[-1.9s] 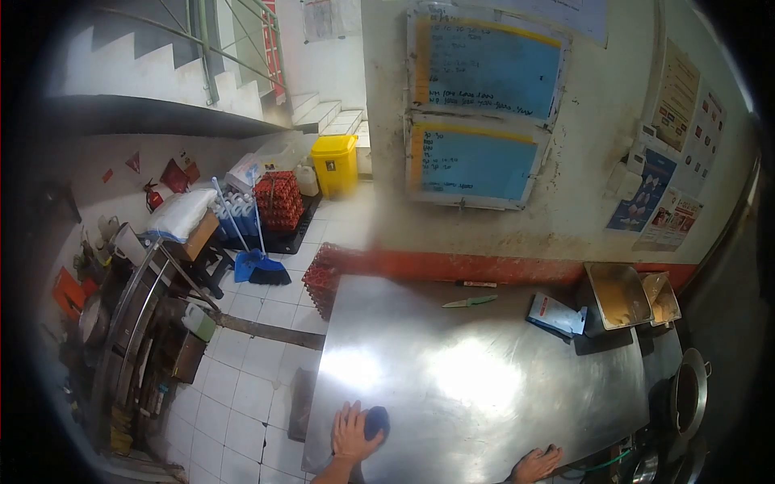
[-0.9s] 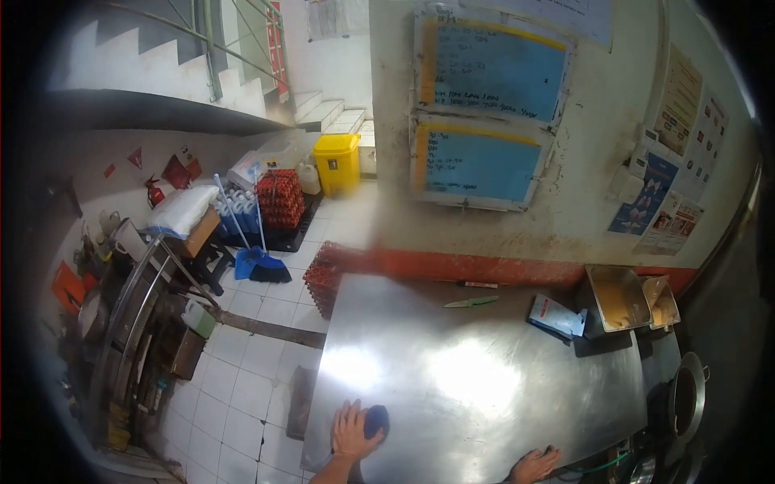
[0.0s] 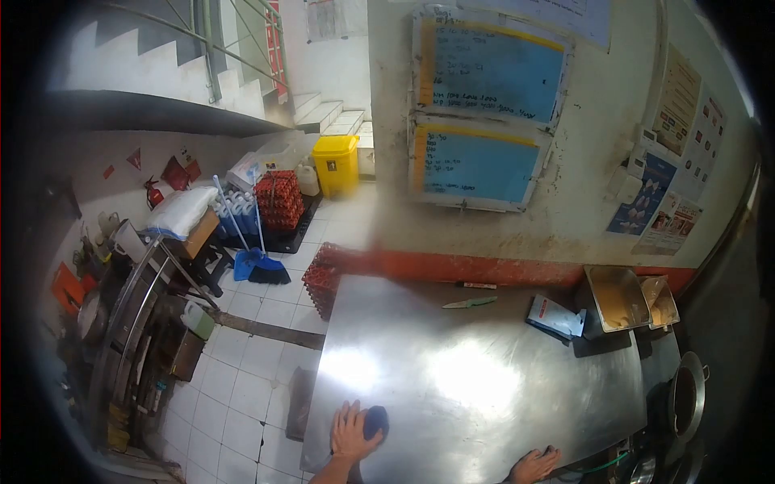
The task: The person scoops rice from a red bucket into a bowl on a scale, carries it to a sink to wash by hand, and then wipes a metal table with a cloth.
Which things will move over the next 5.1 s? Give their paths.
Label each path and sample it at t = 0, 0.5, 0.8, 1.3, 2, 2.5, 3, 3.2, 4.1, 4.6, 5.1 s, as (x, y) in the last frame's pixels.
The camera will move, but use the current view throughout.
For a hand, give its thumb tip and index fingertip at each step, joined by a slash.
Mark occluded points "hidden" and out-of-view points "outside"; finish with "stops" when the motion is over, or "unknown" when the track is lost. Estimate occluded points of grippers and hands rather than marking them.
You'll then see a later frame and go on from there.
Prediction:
dark blue cloth: (375, 421) (375, 421) (375, 421) (375, 421) (375, 421) (375, 421) (375, 421) (375, 421) (373, 421) (388, 410) (402, 440)
right hand: (539, 451)/(550, 448) (538, 451)/(550, 449) (539, 452)/(551, 449) (538, 451)/(552, 448) (537, 450)/(548, 448) (540, 451)/(548, 449) (540, 451)/(549, 449) (539, 451)/(549, 448) (539, 452)/(552, 447) (416, 425)/(417, 408) (432, 430)/(430, 427)

